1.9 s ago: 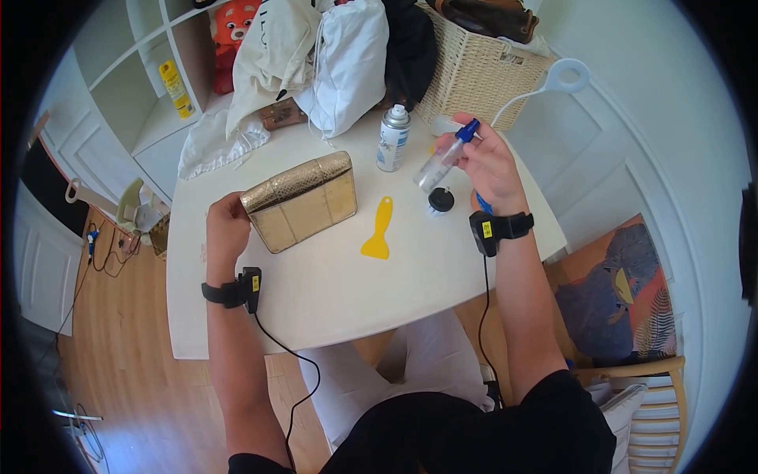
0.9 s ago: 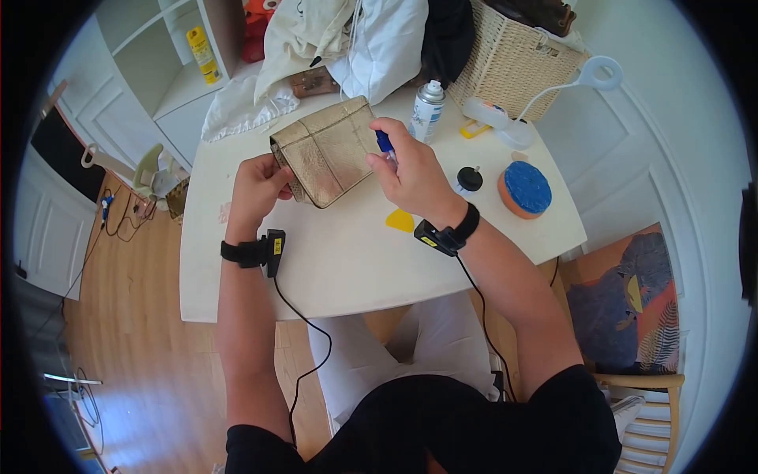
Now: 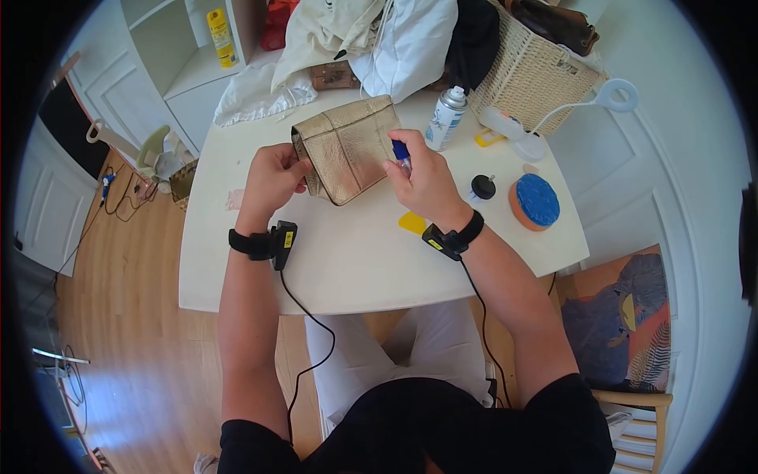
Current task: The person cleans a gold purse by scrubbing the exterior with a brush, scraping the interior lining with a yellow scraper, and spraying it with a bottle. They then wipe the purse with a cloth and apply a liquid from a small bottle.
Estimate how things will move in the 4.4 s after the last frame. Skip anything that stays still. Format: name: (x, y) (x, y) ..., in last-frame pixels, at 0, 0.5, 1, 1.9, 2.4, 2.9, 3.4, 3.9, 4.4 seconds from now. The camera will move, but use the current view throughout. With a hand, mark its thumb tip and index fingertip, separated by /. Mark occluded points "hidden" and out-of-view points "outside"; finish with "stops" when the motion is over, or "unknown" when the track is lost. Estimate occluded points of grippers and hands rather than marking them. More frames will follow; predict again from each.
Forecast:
small clear spray bottle with blue cap: (403, 158) (501, 132) (479, 142) stops
translucent white plastic container with label: (501, 123) (501, 123) (501, 123) (502, 135) (494, 159) stops
right hand: (387, 165)/(395, 134) (496, 121)/(514, 98) (474, 146)/(486, 107) (516, 131)/(512, 121) (510, 164)/(507, 147) (510, 177)/(508, 158) (510, 173)/(506, 153) (503, 177)/(504, 155) (514, 174)/(510, 154)

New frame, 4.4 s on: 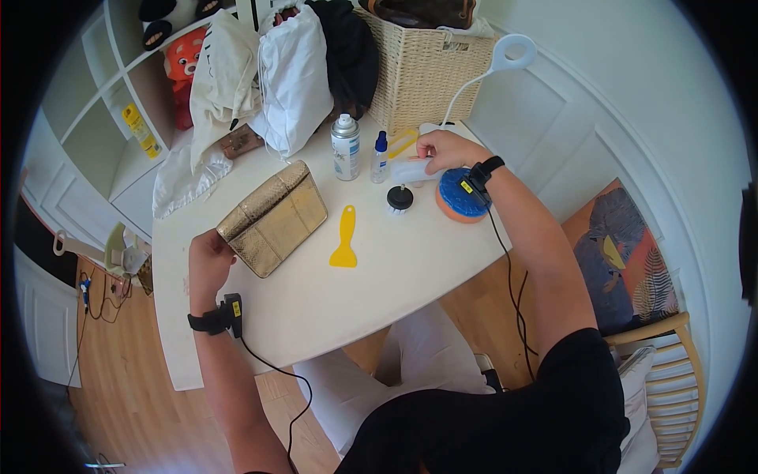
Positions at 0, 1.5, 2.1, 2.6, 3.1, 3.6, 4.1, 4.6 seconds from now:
gold purse: (274, 218) (273, 218) (273, 217) (273, 218) (269, 210) (254, 221) stops
translucent white plastic container with label: (411, 169) (403, 144) (407, 149) (409, 139) (346, 151) (266, 207) stops
right hand: (431, 174)/(422, 156) (426, 151)/(408, 133) (423, 162)/(409, 137) (419, 153)/(415, 130) (354, 155)/(350, 143) (275, 228)/(282, 192) (275, 230)/(277, 194) unknown

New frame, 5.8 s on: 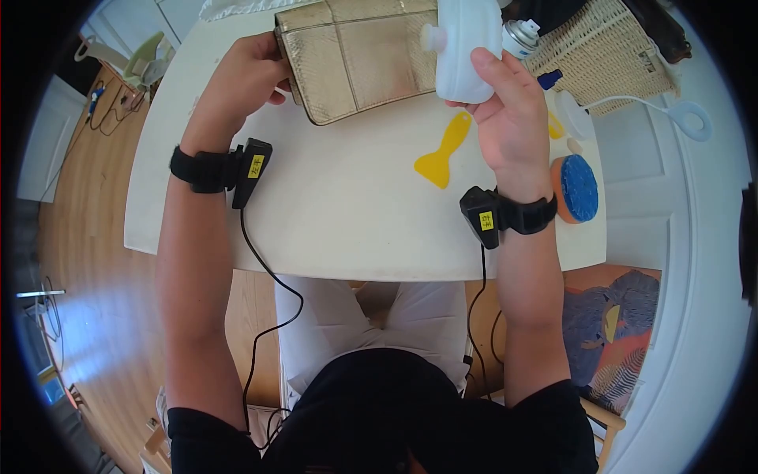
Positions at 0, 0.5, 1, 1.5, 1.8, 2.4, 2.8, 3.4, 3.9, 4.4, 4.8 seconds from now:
gold purse: (361, 59) (363, 53) (364, 53) (365, 54) (364, 56) (364, 56) (364, 56) (348, 59) (343, 69) (361, 62) (381, 45)
translucent white plastic container with label: (467, 47) (615, 76) (564, 99) (562, 98) (556, 105) (561, 101) (568, 106) stops
round black brush with white bristles: (526, 147) (526, 147) (526, 147) (526, 147) (526, 147) (526, 147) (520, 146) (402, 49) (406, 61) (435, 44) (356, 56)
left hand: (295, 62)/(305, 57) (299, 57)/(307, 53) (293, 61)/(304, 56) (294, 60)/(302, 57) (295, 60)/(302, 56) (293, 59)/(301, 56) (293, 61)/(300, 59) (300, 74)/(313, 66) (303, 79)/(319, 52) (306, 76)/(322, 45) (311, 79)/(332, 40)
right hand: (480, 53)/(465, 39) (618, 91)/(615, 68) (568, 116)/(574, 92) (563, 112)/(569, 86) (563, 121)/(565, 92) (568, 114)/(579, 88) (514, 152)/(517, 122) (403, 68)/(409, 42) (389, 78)/(406, 45) (442, 52)/(453, 45) (391, 72)/(408, 68)

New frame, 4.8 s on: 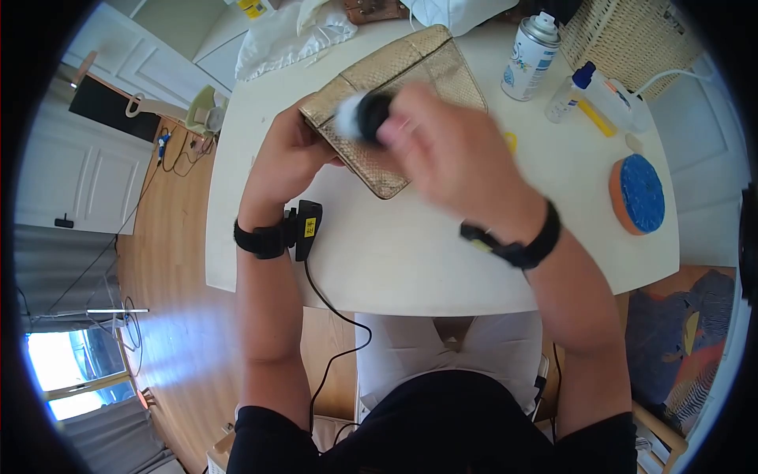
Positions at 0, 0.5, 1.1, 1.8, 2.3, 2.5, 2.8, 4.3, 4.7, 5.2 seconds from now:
gold purse: (397, 89) (395, 112) (393, 94) (352, 93) (353, 96) (371, 95) (370, 103) (391, 111) stops
round black brush with white bristles: (365, 117) (464, 74) (364, 202) (453, 71) (497, 72) (513, 69) (527, 77) (509, 74) (512, 72) (522, 69)
left hand: (340, 139)/(349, 96) (340, 143)/(351, 100) (338, 134)/(346, 97) (268, 92)/(285, 71) (256, 98)/(278, 71) (269, 99)/(298, 73) (269, 101)/(300, 77) (315, 88)/(334, 73) (278, 87)/(313, 72) (275, 89)/(314, 74)
right hand: (400, 127)/(416, 118) (463, 82)/(484, 97) (396, 189)/(420, 183) (488, 62)/(488, 68) (533, 51)/(490, 47) (549, 48)/(508, 38) (557, 49)/(506, 46) (541, 57)/(517, 59) (541, 55)/(516, 57) (547, 52)/(518, 51)

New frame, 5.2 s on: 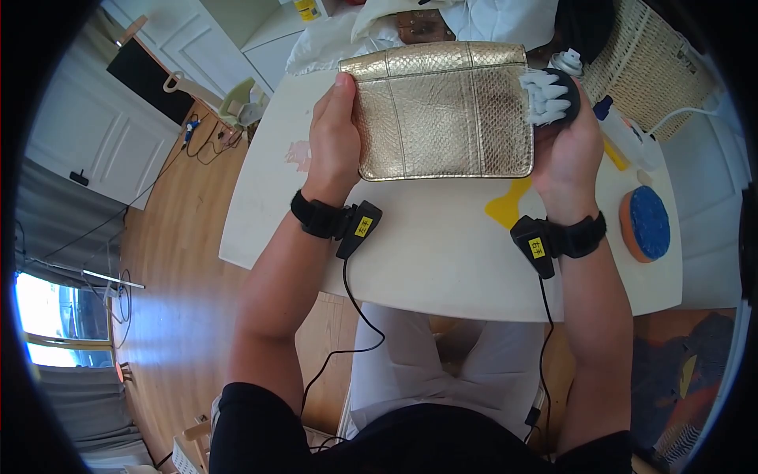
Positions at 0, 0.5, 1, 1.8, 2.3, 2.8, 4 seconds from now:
round black brush with white bristles: (550, 97) (547, 99) (528, 106) (533, 103) stops
left hand: (340, 75)/(373, 73) (340, 72)/(376, 72) (430, 106)/(395, 86) (404, 88)/(384, 88) (376, 76)/(383, 79) (341, 67)/(363, 76) (343, 76)/(370, 76)
right hand: (572, 79)/(549, 76) (570, 80)/(548, 76) (561, 87)/(537, 85) (567, 82)/(543, 80) (569, 82)/(544, 76) (567, 81)/(541, 78) (559, 80)/(533, 77)

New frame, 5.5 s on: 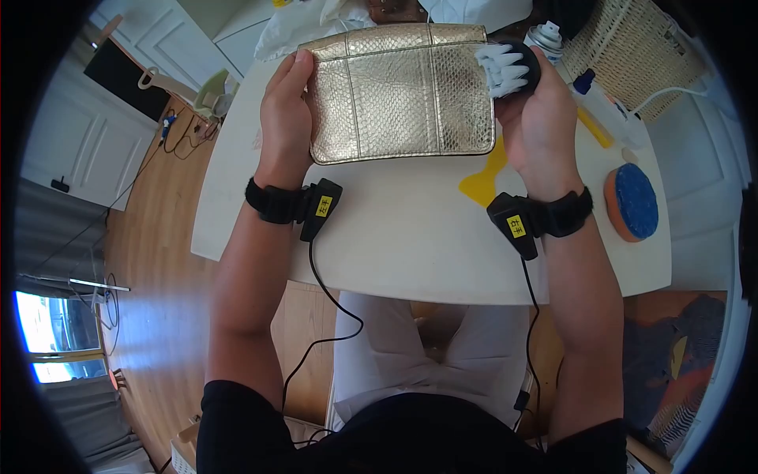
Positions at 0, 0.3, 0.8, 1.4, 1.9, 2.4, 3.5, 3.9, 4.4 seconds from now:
gold purse: (400, 94) (399, 94) (378, 85) (360, 77) (357, 76) (384, 75) (401, 73) stops
round black brush with white bristles: (508, 69) (506, 69) (477, 78) (452, 113) (467, 114) (484, 114) hidden hidden hidden
left hand: (299, 52)/(327, 49) (297, 52)/(324, 49) (286, 51)/(306, 48) (279, 51)/(292, 53) (287, 48)/(294, 51) (357, 61)/(334, 50) (378, 78)/(378, 108) stops
right hand: (535, 48)/(509, 43) (535, 48)/(507, 46) (506, 57)/(485, 64) (462, 76)/(471, 91) (466, 100)/(475, 98) (389, 158)/(401, 87) (435, 84)/(426, 97) (441, 79)/(439, 114) (442, 80)/(440, 113)

